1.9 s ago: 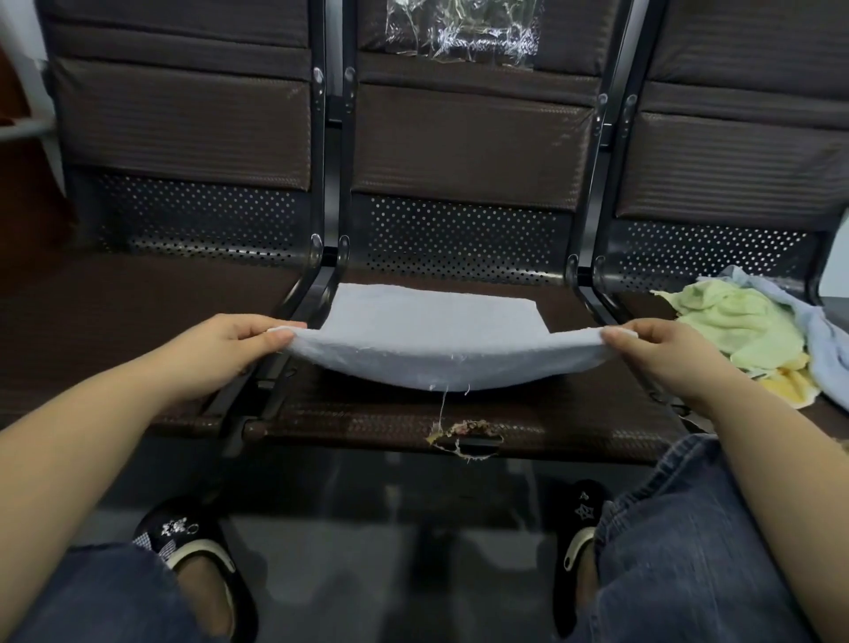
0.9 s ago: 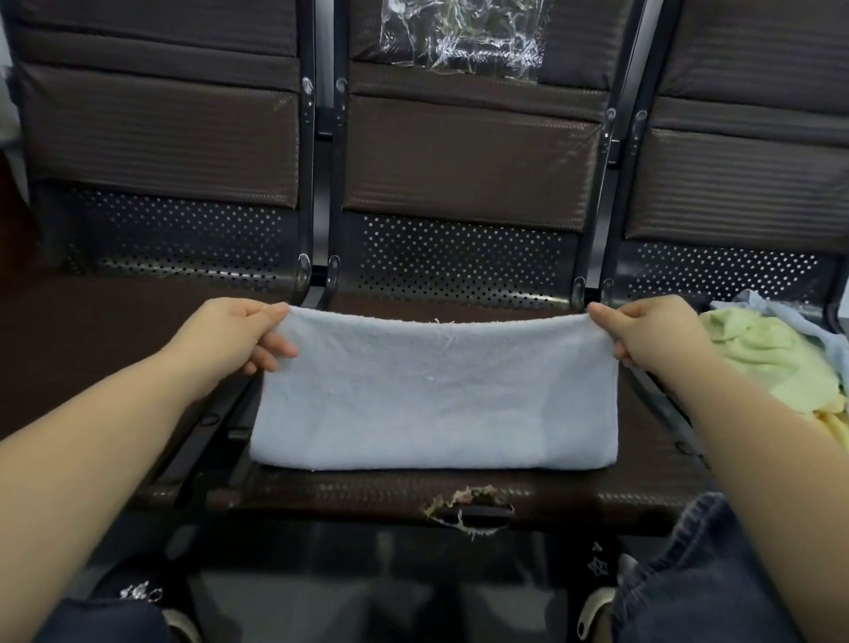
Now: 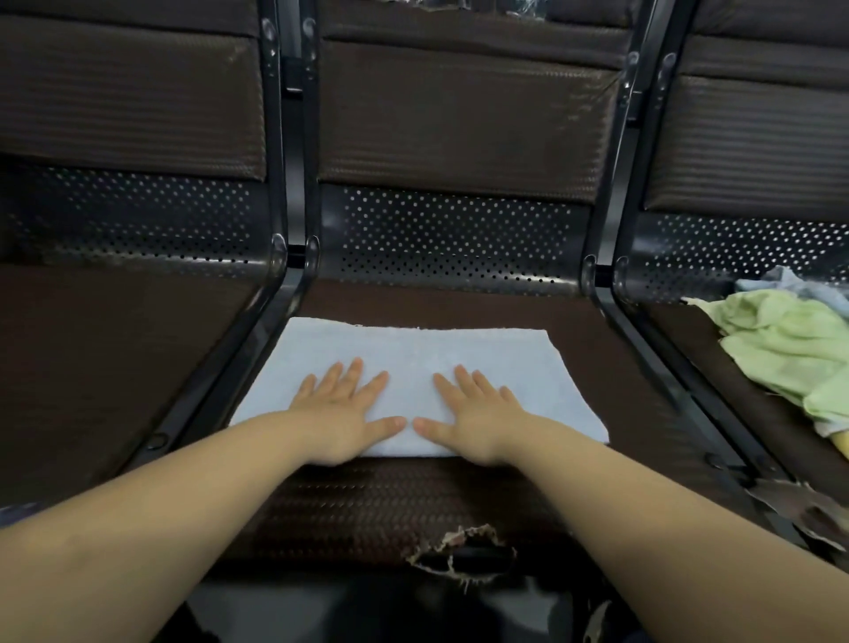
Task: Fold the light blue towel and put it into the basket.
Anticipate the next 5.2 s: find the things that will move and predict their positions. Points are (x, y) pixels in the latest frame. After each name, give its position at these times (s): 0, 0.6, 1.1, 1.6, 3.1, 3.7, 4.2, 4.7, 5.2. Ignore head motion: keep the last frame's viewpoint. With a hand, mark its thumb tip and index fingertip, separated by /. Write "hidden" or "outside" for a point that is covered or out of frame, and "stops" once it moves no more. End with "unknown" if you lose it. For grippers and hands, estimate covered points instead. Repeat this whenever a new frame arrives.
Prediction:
light blue towel: (417, 387) (419, 397) (416, 399) (394, 419) (446, 444) (473, 444) (460, 453) (407, 477) (430, 526)
left hand: (403, 417)/(386, 367) (262, 454)/(277, 411) (250, 429)/(252, 426) (277, 492)/(244, 492) (379, 361)/(386, 342) (455, 355)/(441, 346) (423, 421)/(370, 397) (344, 452)/(306, 392) (348, 500)/(365, 437)
right hand: (414, 417)/(438, 369) (302, 477)/(308, 419) (250, 440)/(261, 421) (287, 469)/(295, 484) (537, 402)/(556, 420) (569, 396)/(577, 406) (523, 425)/(552, 425) (465, 468)/(497, 403) (522, 482)/(504, 420)

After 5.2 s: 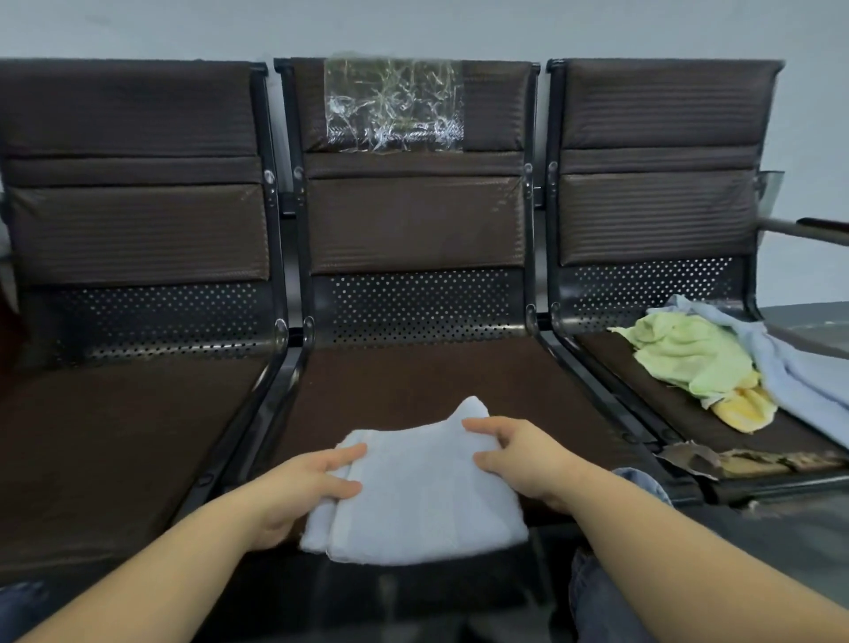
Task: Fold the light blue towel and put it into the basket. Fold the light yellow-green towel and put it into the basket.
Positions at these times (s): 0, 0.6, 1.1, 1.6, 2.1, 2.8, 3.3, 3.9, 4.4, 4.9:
light blue towel: (417, 491) (701, 473) outside outside outside outside outside hidden hidden hidden
left hand: (358, 486)/(366, 447) (594, 442)/(596, 387) outside outside outside outside outside (758, 442)/(727, 404) (698, 401)/(701, 392) (712, 403)/(708, 399)
right hand: (476, 453)/(462, 417) (769, 456)/(753, 409) outside outside outside outside outside (782, 440)/(782, 405) (716, 395)/(707, 387) (736, 403)/(732, 407)

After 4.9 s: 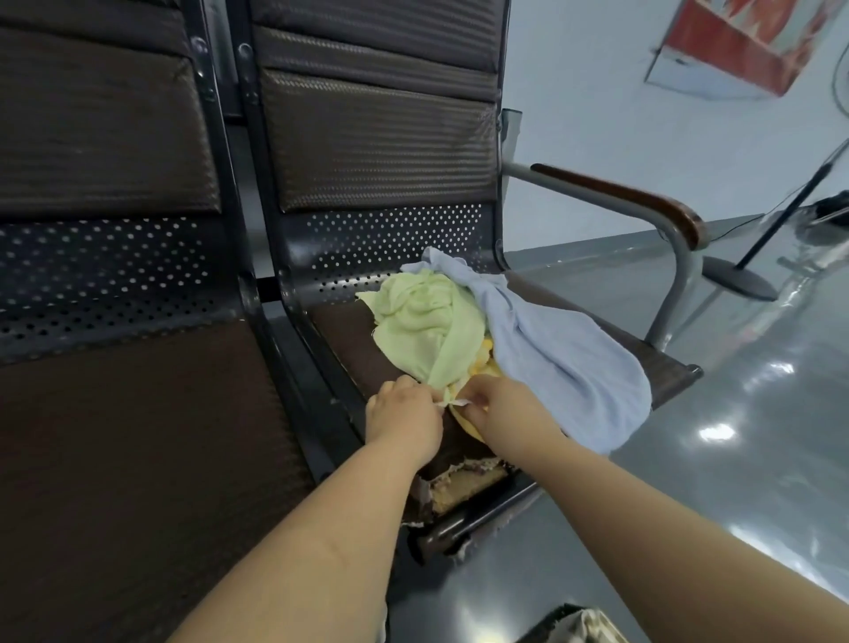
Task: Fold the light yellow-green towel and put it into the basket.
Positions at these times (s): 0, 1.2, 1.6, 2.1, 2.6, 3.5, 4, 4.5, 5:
light yellow-green towel: (428, 329) (404, 385) (354, 462) (80, 631) outside outside hidden outside outside
left hand: (440, 397)/(440, 388) (376, 388)/(391, 388) (282, 385)/(341, 440) outside outside unknown
right hand: (460, 398)/(459, 399) (390, 380)/(390, 397) (322, 404)/(313, 386) outside unknown

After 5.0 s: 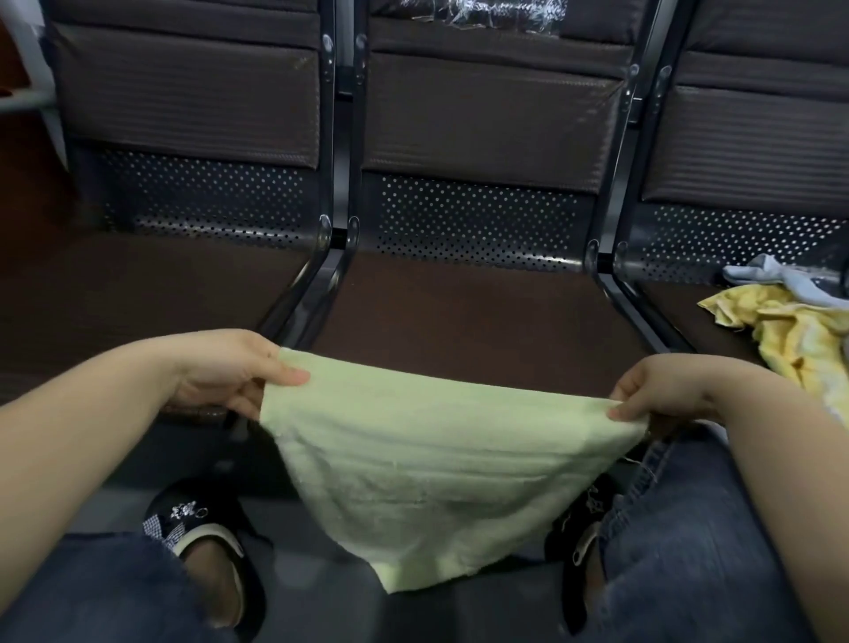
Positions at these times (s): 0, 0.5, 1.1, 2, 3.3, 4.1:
light yellow-green towel: (438, 457) (448, 445) (444, 429) (450, 375) (445, 388) (449, 400)
left hand: (323, 395)/(318, 398) (315, 328)/(317, 347) (403, 383)/(356, 339) (413, 312)/(386, 278) (396, 375)/(382, 339) (320, 344)/(323, 347)
right hand: (611, 420)/(618, 427) (594, 345)/(597, 362) (490, 383)/(539, 358) (483, 321)/(518, 296) (485, 376)/(506, 340) (576, 364)/(577, 377)

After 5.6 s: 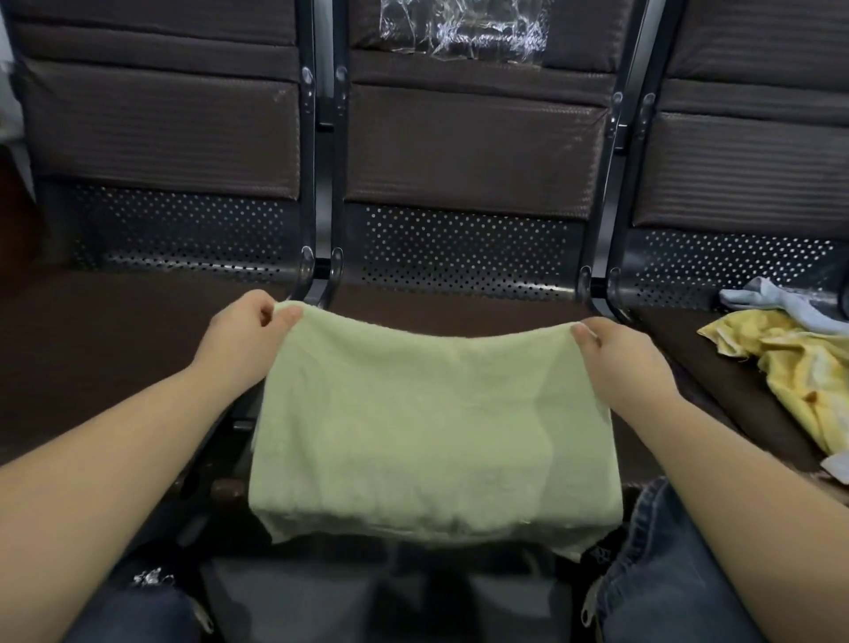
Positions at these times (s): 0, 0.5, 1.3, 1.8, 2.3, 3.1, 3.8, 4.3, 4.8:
light yellow-green towel: (435, 435) (429, 440) (444, 555) (456, 580) (437, 484) (443, 415) (445, 413) (440, 388) (442, 385)
left hand: (294, 299)/(277, 323) (345, 337)/(333, 345) (286, 451)/(275, 477) (278, 468)/(264, 487) (297, 377)/(265, 394) (382, 324)/(365, 285) (392, 424)/(336, 374) (386, 395)/(341, 351) (323, 388)/(276, 395)
right hand: (578, 318)/(575, 330) (520, 348)/(524, 364) (569, 508)/(581, 537) (613, 489)/(629, 519) (590, 393)/(601, 420) (506, 343)/(538, 289) (490, 421)/(527, 399) (476, 400)/(517, 366) (576, 417)/(601, 420)

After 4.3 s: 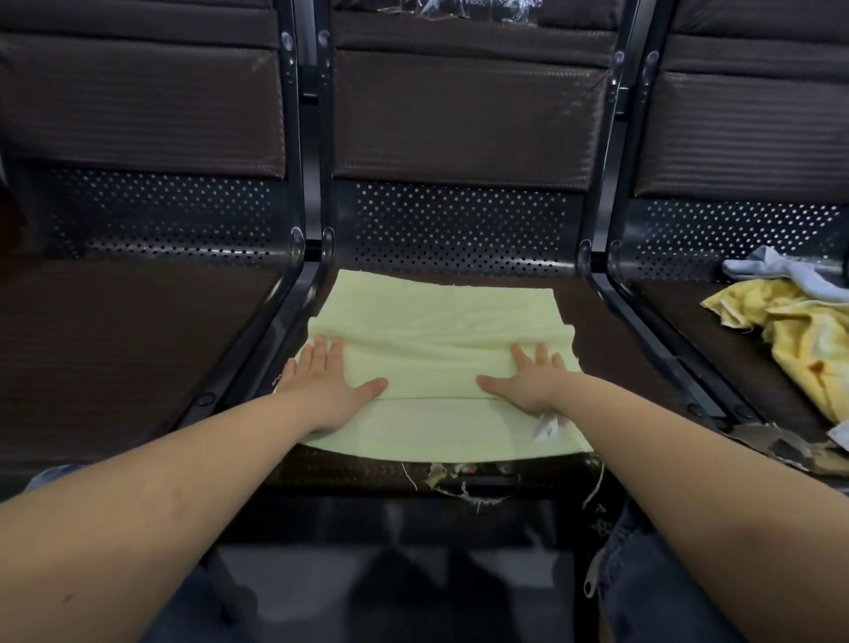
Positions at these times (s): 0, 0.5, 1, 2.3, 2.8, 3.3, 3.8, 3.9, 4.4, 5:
light yellow-green towel: (438, 369) (439, 366) (437, 364) (440, 369) (439, 398) (435, 387) (434, 351) (436, 351) (420, 379) (467, 602)
left hand: (382, 377)/(334, 334) (317, 373)/(269, 381) (279, 340)/(270, 355) (289, 398)/(274, 402) (251, 428)/(290, 366) (259, 323)/(293, 310) (357, 327)/(376, 322) (370, 332)/(391, 330) (310, 362)/(348, 362) (230, 515)/(265, 539)
right hand: (474, 379)/(516, 344) (577, 394)/(602, 396) (606, 363)/(608, 362) (593, 428)/(597, 419) (677, 445)/(596, 388) (642, 319)/(582, 307) (520, 320)/(522, 321) (496, 324)/(498, 325) (516, 343)/(518, 339) (639, 528)/(633, 534)

